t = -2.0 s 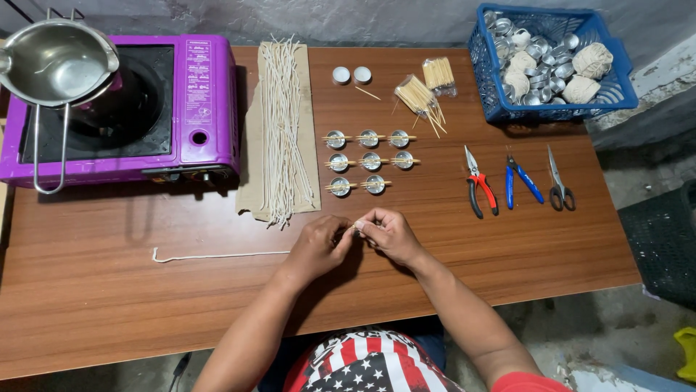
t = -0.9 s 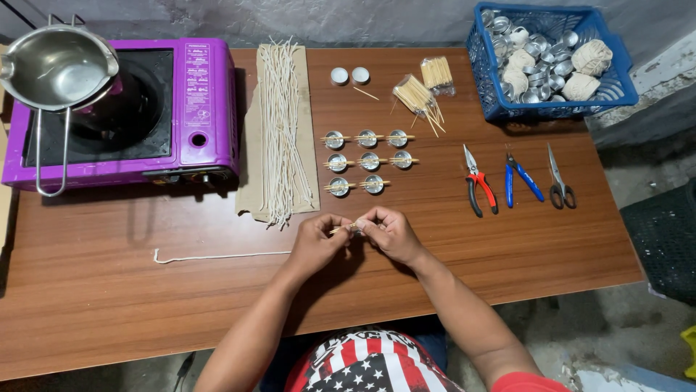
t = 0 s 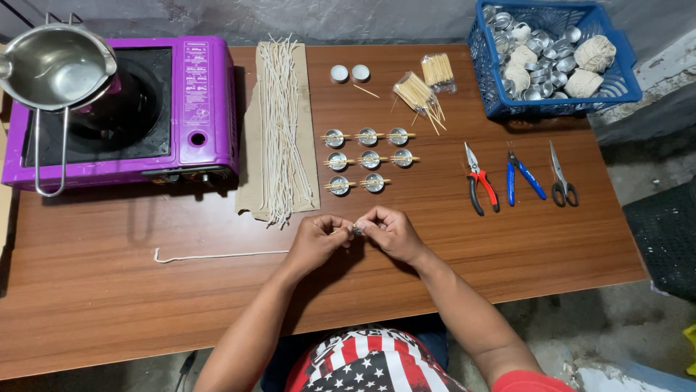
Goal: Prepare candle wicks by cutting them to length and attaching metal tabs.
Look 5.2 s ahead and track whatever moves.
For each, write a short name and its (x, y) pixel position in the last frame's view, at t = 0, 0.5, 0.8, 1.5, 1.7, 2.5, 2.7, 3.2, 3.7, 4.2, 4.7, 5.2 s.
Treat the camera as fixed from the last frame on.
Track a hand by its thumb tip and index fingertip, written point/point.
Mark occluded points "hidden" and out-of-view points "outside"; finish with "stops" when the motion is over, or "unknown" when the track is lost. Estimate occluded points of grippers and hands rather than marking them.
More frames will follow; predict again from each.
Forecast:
red and black needle-nose pliers: (478, 175) (478, 175) (478, 175) (478, 175) (478, 175) (479, 178) (477, 177) (370, 248) stops
paired wooden toothpicks: (352, 228) (354, 226) (355, 228) (353, 227) (353, 226) (346, 217) (344, 215) (339, 212) (344, 214) stops
left hand: (349, 232)/(353, 227) (351, 227)/(352, 225) (352, 228)/(354, 229) (350, 229)/(352, 227) (348, 229)/(350, 227) (343, 217)/(339, 222) (341, 216)/(337, 221) (337, 214)/(331, 220) (340, 216)/(336, 222) (344, 218)/(338, 223) stops
right hand: (359, 224)/(356, 223) (362, 222)/(359, 221) (361, 224)/(358, 223) (361, 226)/(358, 223) (363, 226)/(358, 222) (471, 183)/(484, 191) (475, 183)/(478, 196) (381, 248)/(377, 260) (373, 253)/(371, 266) (373, 255)/(371, 268) (371, 257)/(372, 270) (374, 260)/(377, 269)

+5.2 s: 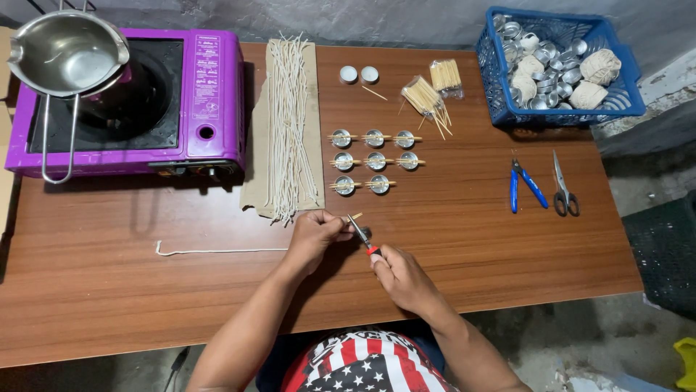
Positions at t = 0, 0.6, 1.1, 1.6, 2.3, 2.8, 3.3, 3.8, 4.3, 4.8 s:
right hand: (378, 261)/(379, 271) (375, 261)/(371, 271) (376, 262)/(373, 272) (375, 261)/(373, 272) (373, 261)/(373, 271) (377, 260)/(379, 271) (371, 263)/(380, 269) (370, 271)/(370, 259) (374, 261)/(387, 265) (370, 265)/(383, 264)

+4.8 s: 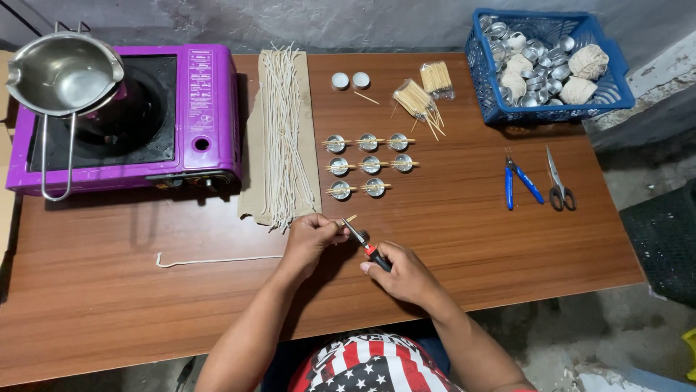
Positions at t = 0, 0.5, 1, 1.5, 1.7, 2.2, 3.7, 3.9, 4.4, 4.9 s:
red and black needle-nose pliers: (370, 249) (383, 249) (473, 181) stops
paired wooden toothpicks: (345, 221) (344, 218) (348, 218) (352, 220) (356, 225) (359, 230) (363, 216) (364, 214) (370, 209) (361, 216)
short white wick piece: hidden hidden hidden hidden hidden hidden (335, 245) (335, 242) (339, 223) (346, 216)
left hand: (344, 225)/(338, 231) (342, 221)/(335, 226) (343, 220)/(340, 222) (344, 225)/(345, 223) (346, 230)/(347, 227) (350, 235)/(351, 231) (335, 247)/(331, 243) (331, 242)/(327, 238) (335, 228)/(332, 224) (345, 222)/(331, 215)
right hand: (368, 268)/(381, 267) (387, 262)/(394, 267) (460, 192)/(479, 188) (460, 192)/(479, 188) (397, 219)/(395, 211) (367, 230)/(362, 225) (373, 216)/(370, 213) (373, 215)/(371, 213) (378, 207)/(377, 208) (371, 215)/(369, 216)

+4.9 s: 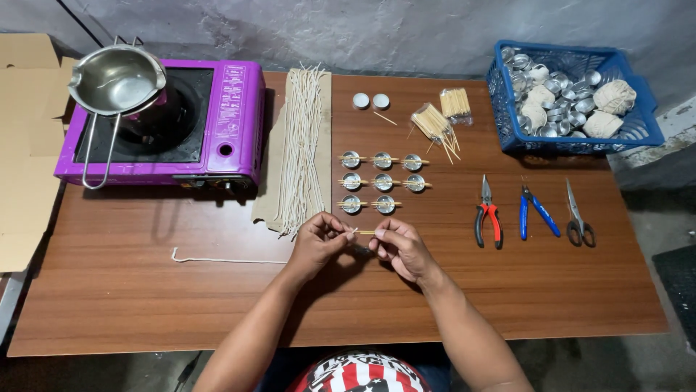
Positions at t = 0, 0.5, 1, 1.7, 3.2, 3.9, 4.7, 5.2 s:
paired wooden toothpicks: (369, 232) (367, 234) (366, 239) (366, 241) (363, 238) (361, 240) stops
short white wick piece: (353, 231) (351, 233) (354, 240) (354, 242) (352, 239) (354, 241) (358, 243) (359, 244)
left hand: (352, 237)/(340, 229) (352, 239)/(338, 231) (354, 246)/(339, 236) (353, 243)/(340, 228) (347, 242)/(347, 239) (348, 244)/(348, 241) (353, 247)/(353, 242) (354, 247)/(355, 243)
right hand: (378, 232)/(376, 233) (376, 235)/(375, 236) (373, 237)/(374, 239) (372, 238)/(373, 239) (371, 239)/(367, 237) stops

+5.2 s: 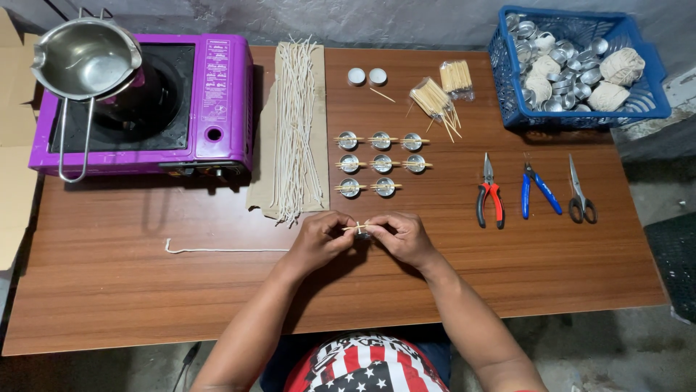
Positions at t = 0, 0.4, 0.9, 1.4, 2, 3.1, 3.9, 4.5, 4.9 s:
paired wooden toothpicks: (359, 226) (359, 227) (358, 225) (358, 228) (358, 228) (362, 224) (361, 219) (362, 218) (353, 210)
short white wick piece: (359, 228) (359, 227) (355, 226) (358, 228) (359, 228) (364, 224) (362, 219) (360, 219) (352, 211)
left hand: (354, 231)/(354, 227) (354, 231)/(353, 227) (351, 230)/(350, 226) (353, 232)/(353, 228) (354, 231)/(354, 228) (349, 227)/(352, 225) (348, 224)/(350, 224) (346, 222)/(346, 223) (339, 214)/(340, 216)
right hand: (369, 227)/(365, 225) (367, 227)/(365, 225) (367, 228)/(365, 219) (367, 228)/(364, 225) (367, 229)/(364, 226) (374, 223)/(375, 223) (372, 218)/(371, 215) (379, 209)/(379, 205) (488, 139)/(486, 136)

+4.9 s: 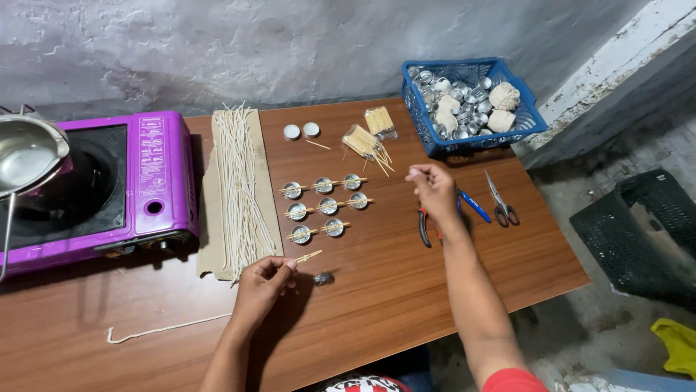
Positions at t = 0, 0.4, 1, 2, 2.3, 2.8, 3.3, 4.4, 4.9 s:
paired wooden toothpicks: (307, 257) (306, 255) (303, 253) (303, 254) (304, 254) (306, 255) (317, 260) (370, 220) (368, 220)
short white wick piece: (306, 258) (304, 256) (301, 255) (302, 255) (304, 254) (306, 255) (316, 261) (367, 222) (366, 221)
right hand: (413, 172)/(411, 170) (457, 128)/(452, 125) (447, 134)/(440, 133) (376, 226)/(379, 206) (366, 233)/(373, 211) (364, 235)/(372, 213) (350, 247)/(347, 242) (386, 218)/(383, 218) (382, 217)/(381, 218)

